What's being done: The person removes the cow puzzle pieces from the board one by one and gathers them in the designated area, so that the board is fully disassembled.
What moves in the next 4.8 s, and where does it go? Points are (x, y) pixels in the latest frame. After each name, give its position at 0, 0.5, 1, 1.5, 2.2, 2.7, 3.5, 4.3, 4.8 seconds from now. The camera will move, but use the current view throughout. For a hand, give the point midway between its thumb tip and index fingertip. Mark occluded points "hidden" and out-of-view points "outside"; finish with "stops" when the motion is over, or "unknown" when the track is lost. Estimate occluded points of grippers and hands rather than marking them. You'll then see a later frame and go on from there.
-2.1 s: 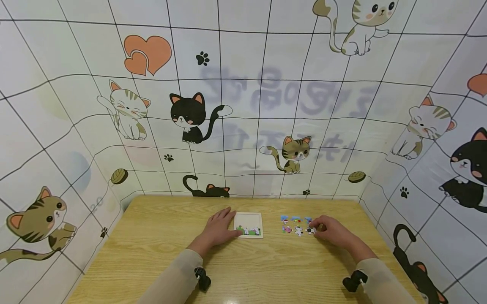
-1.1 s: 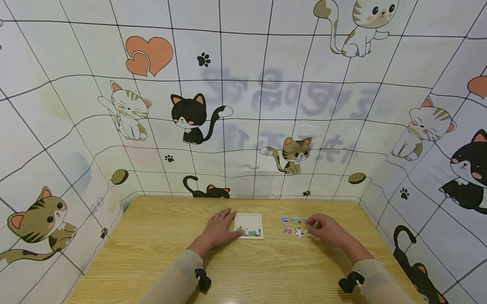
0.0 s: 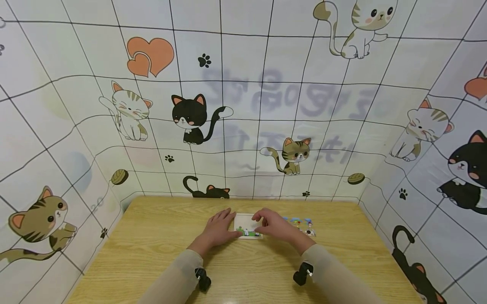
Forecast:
green grass puzzle piece: (240, 231) (240, 231) (240, 231) (241, 231) (240, 232) (240, 232) (241, 230) (243, 230) (250, 228)
right hand: (257, 225) (247, 230) (243, 231) (244, 231) (244, 231) (244, 231) (244, 231) (246, 228) (254, 227)

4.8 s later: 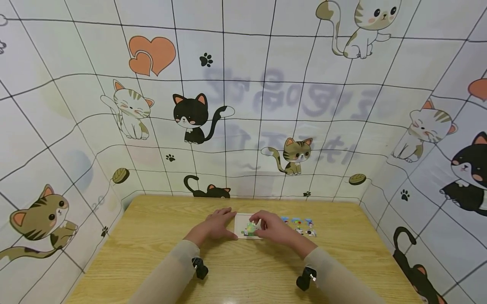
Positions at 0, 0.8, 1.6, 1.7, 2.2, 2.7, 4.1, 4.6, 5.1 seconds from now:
green grass puzzle piece: (250, 228) (265, 229) (283, 228) (285, 229) (290, 232) (290, 236) (289, 243) (289, 243) hidden
right hand: (254, 227) (269, 229) (286, 229) (289, 228) (295, 231) (294, 235) (292, 243) (293, 243) (286, 238)

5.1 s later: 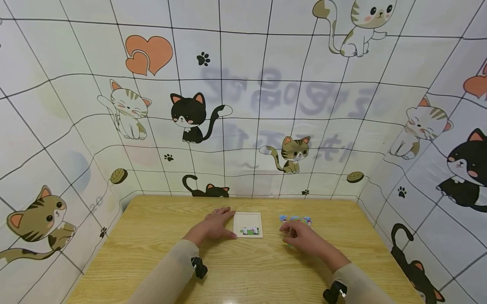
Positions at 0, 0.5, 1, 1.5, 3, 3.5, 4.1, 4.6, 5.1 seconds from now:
green and white cow legs puzzle piece: (247, 231) (247, 231) (247, 231) (246, 231) (246, 230) (247, 228) (252, 227) (259, 226) (271, 224)
right hand: (284, 236) (259, 229) (247, 232) (247, 233) (247, 232) (248, 231) (251, 229) (260, 227) (271, 226)

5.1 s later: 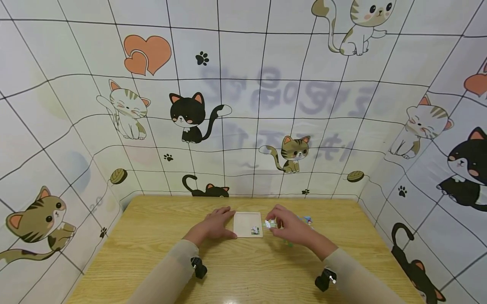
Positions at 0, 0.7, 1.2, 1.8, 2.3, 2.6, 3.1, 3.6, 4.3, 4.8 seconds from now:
green and white cow legs puzzle piece: (271, 224) (281, 223) (288, 225) (298, 227) (301, 230) (301, 232) (300, 238) (300, 240) (300, 241) hidden
right hand: (271, 226) (282, 226) (289, 226) (298, 228) (301, 232) (302, 234) (302, 239) (301, 242) (301, 243) (297, 237)

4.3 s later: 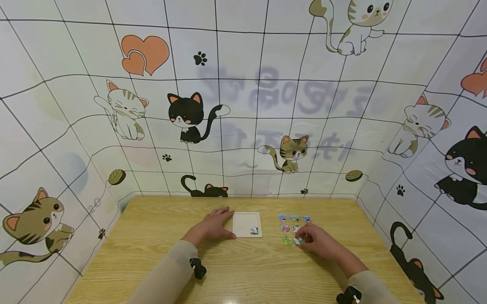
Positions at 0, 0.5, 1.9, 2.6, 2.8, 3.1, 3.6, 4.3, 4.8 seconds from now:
right hand: (300, 242) (296, 236) (257, 228) (254, 233) (254, 234) (254, 233) (254, 233) (254, 230) (252, 227)

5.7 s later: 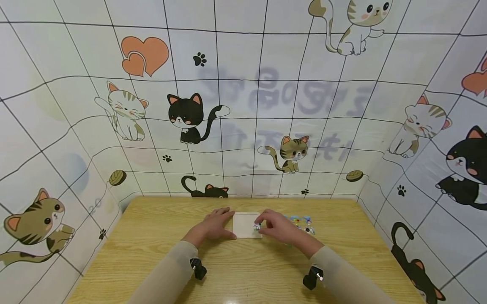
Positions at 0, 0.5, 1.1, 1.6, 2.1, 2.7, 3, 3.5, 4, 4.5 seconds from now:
cow rear corner puzzle piece: (257, 226) (269, 225) (280, 224) (288, 225) (296, 228) (305, 232) (309, 234) (311, 236) (312, 239) (313, 242)
right hand: (260, 228) (271, 227) (283, 226) (292, 226) (299, 228) (307, 232) (311, 235) (314, 238) (315, 241) (315, 243)

